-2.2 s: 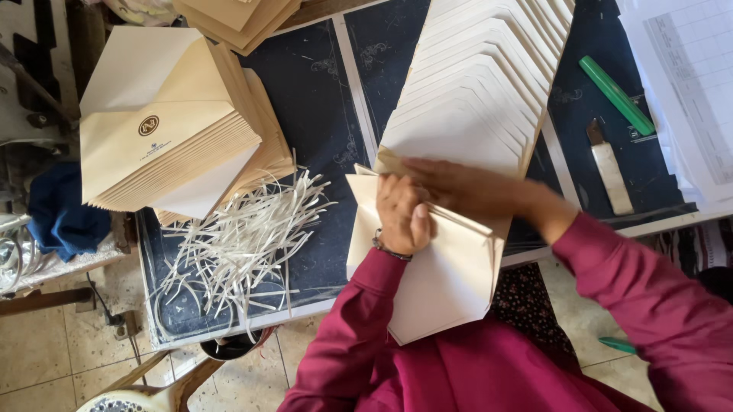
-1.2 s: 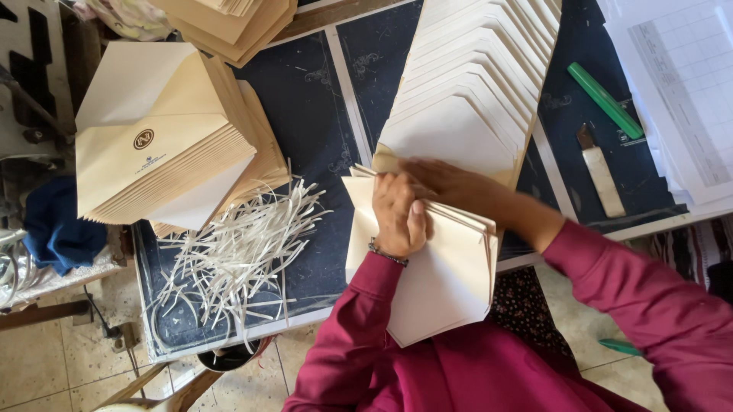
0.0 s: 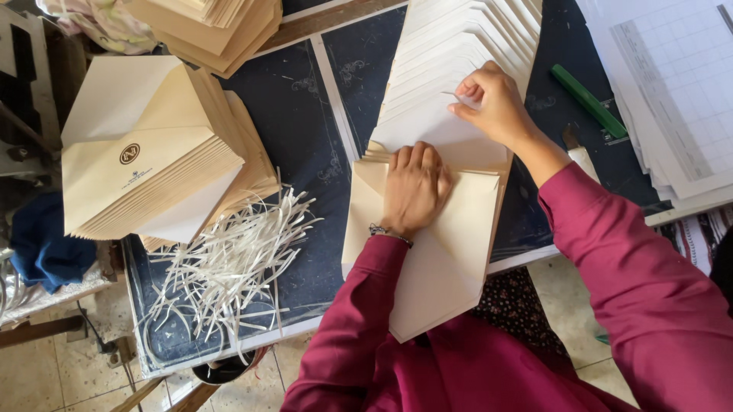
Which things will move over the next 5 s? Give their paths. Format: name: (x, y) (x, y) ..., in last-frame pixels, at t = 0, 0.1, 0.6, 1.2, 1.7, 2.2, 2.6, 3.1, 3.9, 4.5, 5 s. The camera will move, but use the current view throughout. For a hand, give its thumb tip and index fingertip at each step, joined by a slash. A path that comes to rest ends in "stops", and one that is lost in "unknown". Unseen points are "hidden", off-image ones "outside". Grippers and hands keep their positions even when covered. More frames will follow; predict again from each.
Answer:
stack of cream envelopes: (433, 189) (435, 191) (433, 190) (438, 182) (440, 176) (440, 177) (444, 168) (441, 169) (443, 158) (443, 163) (409, 247)
left hand: (446, 173)/(438, 174) (449, 175)/(439, 173) (418, 181)/(424, 182) (461, 169)/(447, 163) (464, 153)/(451, 155) (427, 177)/(437, 168) (466, 147)/(454, 145) (431, 158)/(434, 159) (479, 138)/(463, 133) (479, 139)/(458, 136) (440, 271)/(423, 256)
right hand: (448, 114)/(458, 100) (442, 123)/(458, 104) (424, 192)/(403, 178) (445, 90)/(451, 123) (459, 95)/(464, 70) (436, 181)/(416, 162) (464, 89)/(477, 73) (425, 177)/(420, 164) (489, 19)/(510, 11) (501, 46)/(519, 11) (511, 191)/(533, 175)

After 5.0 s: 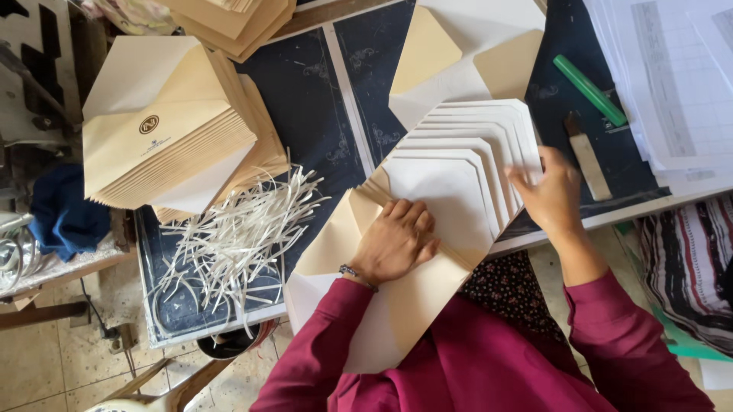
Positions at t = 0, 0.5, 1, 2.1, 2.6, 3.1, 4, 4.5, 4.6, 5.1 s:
stack of cream envelopes: (412, 229) (404, 241) (402, 243) (415, 232) (416, 229) (421, 226) (426, 220) stops
left hand: (442, 249)/(426, 236) (438, 251)/(420, 244) (403, 263)/(406, 256) (449, 224)/(440, 219) (438, 224)/(431, 226) (465, 208)/(449, 205) (464, 204)/(455, 203) (454, 206)/(453, 203) (428, 213)/(442, 209) (487, 200)/(478, 181)
right hand: (513, 177)/(535, 161) (447, 190)/(450, 178) (408, 232)/(389, 210) (456, 183)/(454, 172) (442, 200)/(410, 193) (476, 161)/(494, 144) (468, 162)/(462, 157) (469, 175)/(429, 153) (433, 219)/(421, 198) (491, 145)/(509, 127)

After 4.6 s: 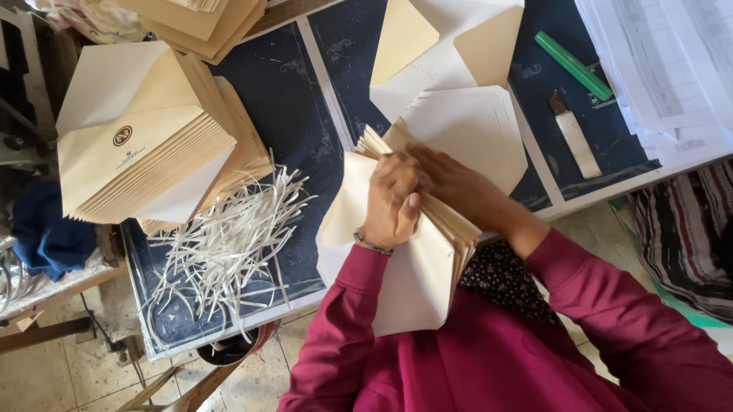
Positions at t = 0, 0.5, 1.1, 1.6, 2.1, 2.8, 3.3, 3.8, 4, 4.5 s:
stack of cream envelopes: (410, 211) (415, 208) (418, 206) (420, 206) (422, 207) (426, 205) (421, 202) (421, 208) (427, 205) (355, 228)
left hand: (413, 206)/(428, 200) (474, 187)/(465, 169) (460, 171)/(455, 172) (479, 170)/(461, 169) (476, 167)/(459, 172) (462, 161)/(462, 166) (478, 166)/(464, 165) (482, 151)/(471, 154) (485, 153)/(471, 151) (256, 148)/(272, 119)
right hand: (422, 211)/(408, 191) (476, 131)/(493, 111) (459, 132)/(458, 131) (469, 136)/(459, 120) (483, 143)/(500, 156) (452, 155)/(436, 149) (493, 109)/(436, 116) (480, 128)/(466, 129) (528, 129)/(519, 130) (493, 213)/(483, 194)

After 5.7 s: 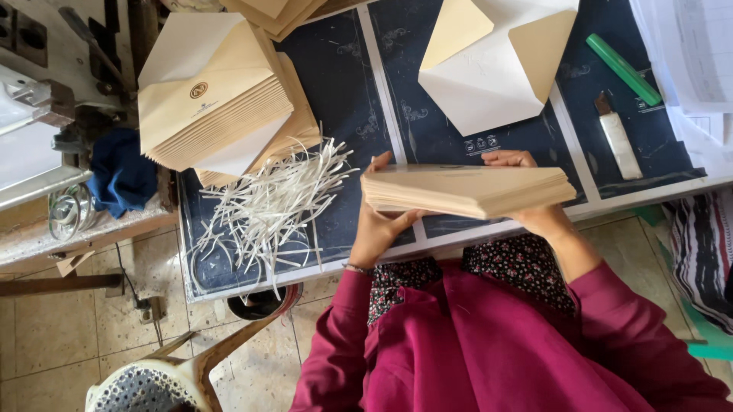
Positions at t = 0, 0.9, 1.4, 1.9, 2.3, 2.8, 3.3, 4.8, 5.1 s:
stack of cream envelopes: (467, 191) (434, 165) (434, 163) (435, 167) (456, 160) (468, 190) (254, 57) (188, 78) (188, 78)
stack of cream envelope blanks: (498, 48) (498, 48) (498, 48) (498, 48) (498, 48) (498, 48) (498, 48) (498, 48) (503, 25)
left hand: (423, 222)/(384, 167) (411, 199)/(376, 202) (404, 193)/(367, 186) (406, 182)/(364, 168) (399, 189)/(382, 172) (429, 199)/(422, 172) (175, 120)/(185, 112) (390, 67)/(383, 61) (469, 4)/(440, 7)
right hand: (485, 201)/(496, 175) (447, 200)/(461, 124) (448, 194)/(458, 140) (465, 180)/(492, 133) (496, 174)/(506, 146) (489, 210)/(495, 167) (526, 173)/(506, 168) (571, 79)/(577, 73) (528, 53)/(569, 16)

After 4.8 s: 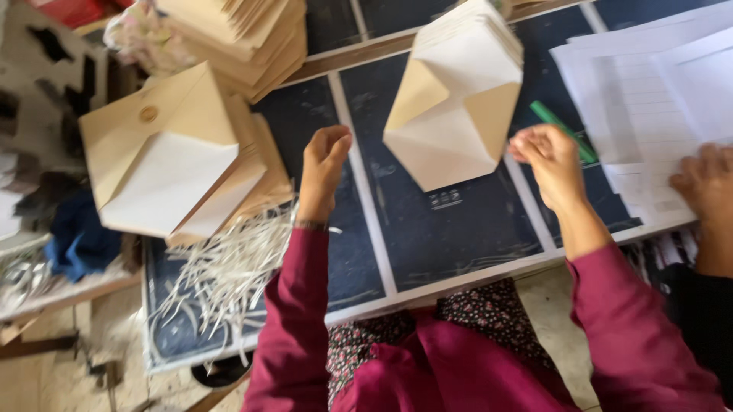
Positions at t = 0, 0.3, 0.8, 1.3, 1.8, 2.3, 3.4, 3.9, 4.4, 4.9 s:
stack of cream envelope blanks: (455, 101) (451, 99) (449, 101) (432, 195) (438, 225) (435, 228) (427, 202) stops
left hand: (351, 139)/(346, 132) (420, 82)/(396, 83) (417, 85)/(407, 76) (385, 203)/(375, 181) (384, 193)/(389, 191) (384, 212)/(385, 202) (458, 235)/(409, 179) (458, 236)/(427, 179) stops
right hand: (513, 145)/(518, 140) (475, 122)/(506, 92) (472, 132)/(509, 92) (468, 186)/(471, 186) (475, 190)/(474, 201) (472, 204)/(473, 211) (467, 185)/(492, 183) (470, 136)/(471, 122) (463, 139)/(469, 125) (456, 129)/(472, 119)

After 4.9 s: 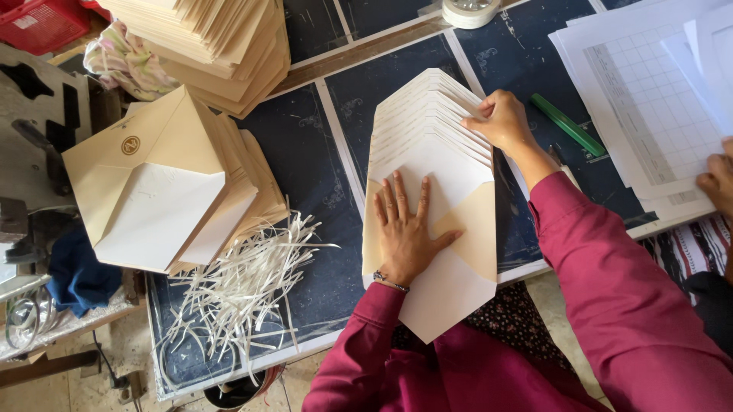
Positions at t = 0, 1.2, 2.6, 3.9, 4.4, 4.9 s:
knife with white-wrapped handle: (567, 174) (567, 174) (567, 174) (567, 174) (565, 188) (500, 229)
right hand: (459, 125)/(475, 113) (460, 111)/(472, 97) (463, 110)/(467, 108) (462, 167)/(463, 156) (559, 191)/(566, 175) (490, 224)/(491, 205)

